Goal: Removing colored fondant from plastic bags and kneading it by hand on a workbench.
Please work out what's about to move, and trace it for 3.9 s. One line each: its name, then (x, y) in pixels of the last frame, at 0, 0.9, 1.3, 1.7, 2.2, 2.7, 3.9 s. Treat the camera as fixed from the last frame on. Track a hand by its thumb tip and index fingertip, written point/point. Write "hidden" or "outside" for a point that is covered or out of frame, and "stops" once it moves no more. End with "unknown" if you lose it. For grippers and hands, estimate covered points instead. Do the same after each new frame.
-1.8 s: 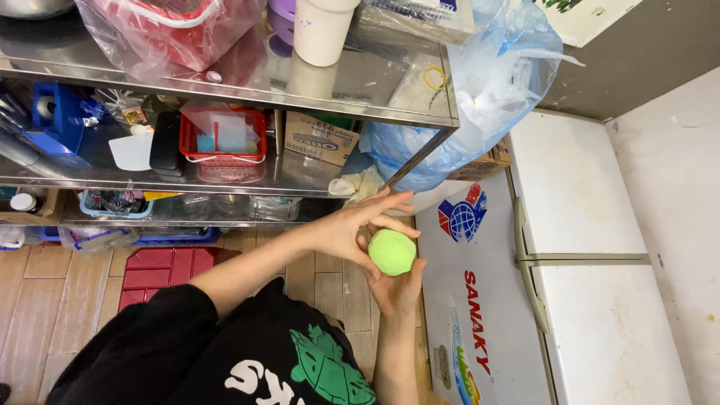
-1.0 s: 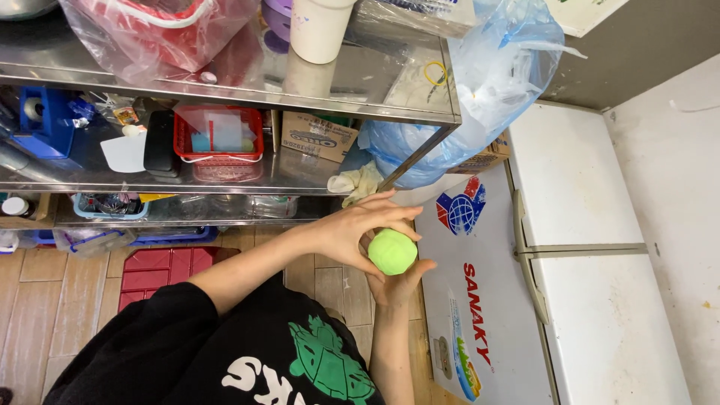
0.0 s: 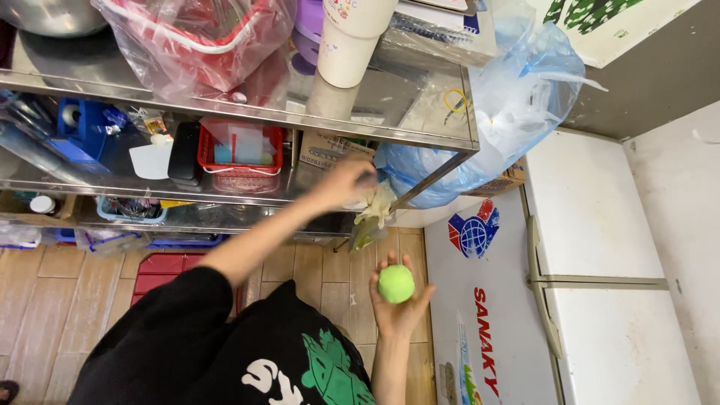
green fondant ball: (395, 283) (392, 328) (405, 352) (407, 356) (388, 333) (367, 311) outside
thin clear plastic bag: hidden hidden hidden hidden hidden (358, 247) outside
left hand: (376, 190)/(372, 174) (362, 140)/(361, 135) (365, 110)/(365, 96) (372, 117)/(374, 99) (362, 119)/(365, 97) (348, 323)/(358, 318) outside
right hand: (434, 286)/(406, 258) (419, 321)/(401, 300) (433, 346)/(414, 326) (434, 350)/(417, 329) (411, 319)/(392, 305) (378, 284)/(363, 275) outside

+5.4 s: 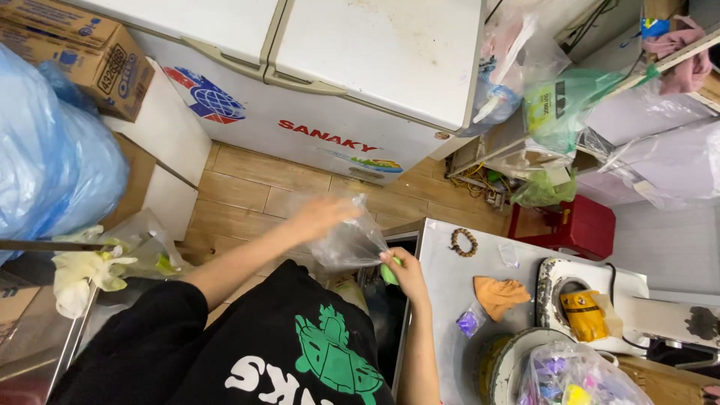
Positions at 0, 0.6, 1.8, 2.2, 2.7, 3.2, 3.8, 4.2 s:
green fondant ball: (390, 271) (368, 240) (364, 209) (362, 202) (374, 262) (390, 300) (424, 179) (371, 259)
thin clear plastic bag: (343, 236) (371, 243) (392, 245) (411, 177) (397, 212) (392, 234) (406, 232) (376, 246)
left hand: (332, 221)/(357, 208) (368, 289)/(391, 277) (374, 231)/(375, 198) (368, 184)/(365, 179) (380, 222)/(384, 180) (368, 190)/(385, 143) (377, 253)/(387, 273) (379, 230)/(382, 223)
right hand: (382, 256)/(384, 259) (377, 231)/(365, 225) (396, 217)/(394, 195) (380, 291)/(371, 252) (402, 223)/(377, 219) (373, 264)/(377, 276) (407, 201)/(412, 197) (370, 251)/(374, 242)

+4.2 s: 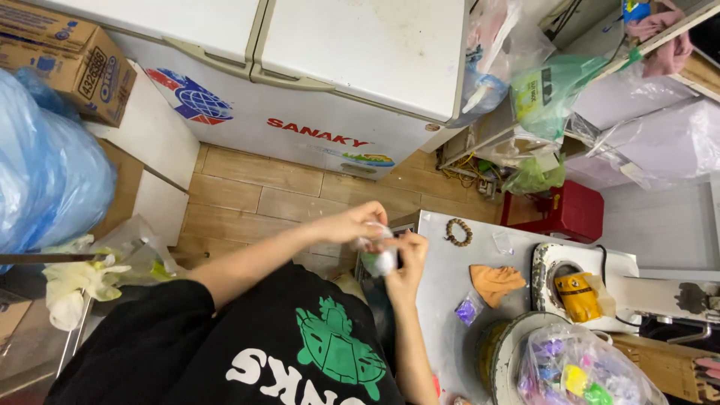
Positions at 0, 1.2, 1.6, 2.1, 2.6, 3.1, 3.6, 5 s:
green fondant ball: (372, 261) (369, 248) (380, 241) (379, 304) (379, 348) (350, 332) (369, 369) (370, 305)
thin clear plastic bag: (378, 247) (380, 244) (387, 231) (380, 293) (379, 320) (367, 304) (371, 335) (380, 300)
left hand: (381, 232)/(384, 224) (376, 232)/(371, 226) (383, 231)/(378, 222) (386, 257)/(390, 251) (371, 250)/(368, 253) (377, 270)/(382, 264) (370, 262)/(355, 260) (378, 280)/(376, 267)
right hand: (372, 252)/(376, 244) (383, 244)/(394, 222) (395, 235)/(410, 212) (376, 259)/(375, 257) (366, 328)/(358, 330) (398, 303)/(351, 323) (367, 352)/(341, 362) (376, 322)/(379, 289)

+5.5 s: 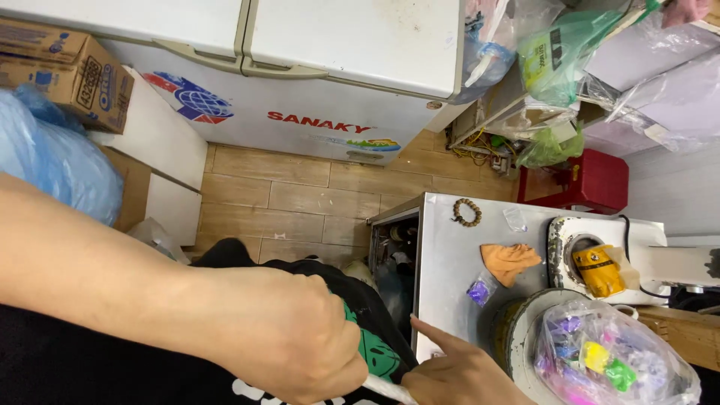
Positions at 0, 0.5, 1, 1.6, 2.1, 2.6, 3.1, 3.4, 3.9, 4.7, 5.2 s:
green fondant ball: (392, 311) (399, 307) (395, 275) (493, 269) (540, 300) (586, 332) (600, 320) (637, 288) stops
thin clear plastic bag: (388, 389) (398, 283) (403, 270) (490, 271) hidden hidden hidden hidden hidden hidden hidden
large translucent bag of colored fondant: (610, 357) (610, 357) (610, 357) (557, 292) (531, 289) (550, 289) (567, 283) (612, 254) stops
long clear pack of fondant packets: (451, 359) (451, 359) (451, 359) (451, 359) (451, 359) (451, 359) (451, 359) (451, 359) (442, 328) (441, 265) (428, 254)
left hand: (320, 371)/(302, 347) (369, 251)/(377, 219) (390, 304)/(411, 252) (481, 283)/(497, 248) (560, 346)/(556, 349) (479, 227)/(481, 220) (516, 234)/(508, 232) (520, 230)/(519, 217) (404, 308)/(431, 288) (408, 260)/(414, 248) (420, 250)/(422, 241)
right hand: (406, 391)/(433, 394) (412, 310)/(409, 271) (399, 302)/(436, 239) (537, 317)/(588, 328) (568, 319)/(578, 319) (566, 313)/(614, 326) (502, 268)/(504, 265) (528, 276)/(543, 266) (419, 347)/(454, 332) (412, 291)/(431, 281) (398, 295)/(415, 267)

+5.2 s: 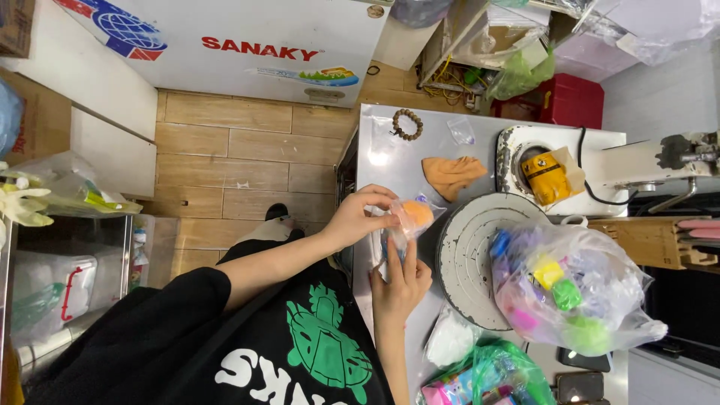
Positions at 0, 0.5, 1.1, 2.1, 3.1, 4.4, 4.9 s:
long clear pack of fondant packets: (403, 236) (414, 255) (408, 267) (391, 273) (445, 301) (455, 299) (455, 299)
small orange fondant piece: (415, 214) (391, 185) hidden (390, 202) stops
small orange fondant piece: hidden (439, 226) (429, 228) (387, 246) (408, 202) hidden (411, 240)
small clear wrapper: hidden hidden hidden hidden (397, 204) hidden (405, 248)
left hand: (396, 222)/(398, 210) (377, 177)/(379, 178) (402, 232)/(419, 236) (374, 244)/(373, 239) (389, 199)/(392, 191) (382, 276)/(364, 256) (403, 259)/(376, 244)
right hand: (377, 269)/(392, 241) (400, 275)/(432, 252) (387, 280)/(416, 253) (375, 292)/(402, 258) (430, 289)/(452, 279) (384, 255)/(381, 265) (406, 265)/(410, 272)

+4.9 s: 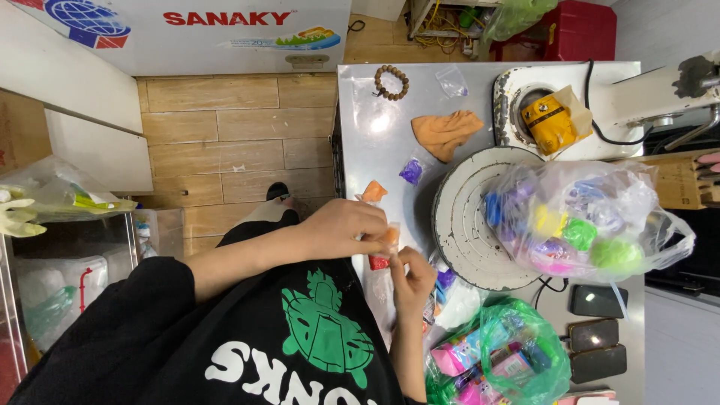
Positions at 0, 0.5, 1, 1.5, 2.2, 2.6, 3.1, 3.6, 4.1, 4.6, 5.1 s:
small orange fondant piece: (374, 192) (374, 192) (374, 192) (374, 192) (374, 192) (384, 196) (394, 210) (397, 221) (400, 234) (404, 245) (395, 216)
small orange fondant piece: (388, 236) (398, 240) (389, 254) (385, 227) (375, 159) (374, 167) stops
small clear wrapper: (389, 240) (401, 236) (403, 252) (407, 237) (407, 236) (412, 237) hidden hidden hidden hidden hidden
left hand: (386, 252)/(358, 237) (380, 235)/(393, 222) (385, 261)/(398, 240) (383, 221)/(394, 209) (359, 172)/(371, 146) (374, 204)/(376, 196) (382, 208)/(381, 213) (385, 244)/(377, 235) (387, 217)/(393, 215) (384, 245)/(406, 225) (395, 231)/(387, 223)
right hand: (391, 257)/(395, 263) (413, 247)/(416, 238) (403, 253)/(412, 255) (415, 241)/(413, 246) (413, 253)/(419, 246) (386, 240)/(393, 235) (406, 223)/(412, 218) (392, 234)/(389, 245) (407, 240)/(421, 214) (409, 247)/(424, 238) (389, 237)/(395, 240)

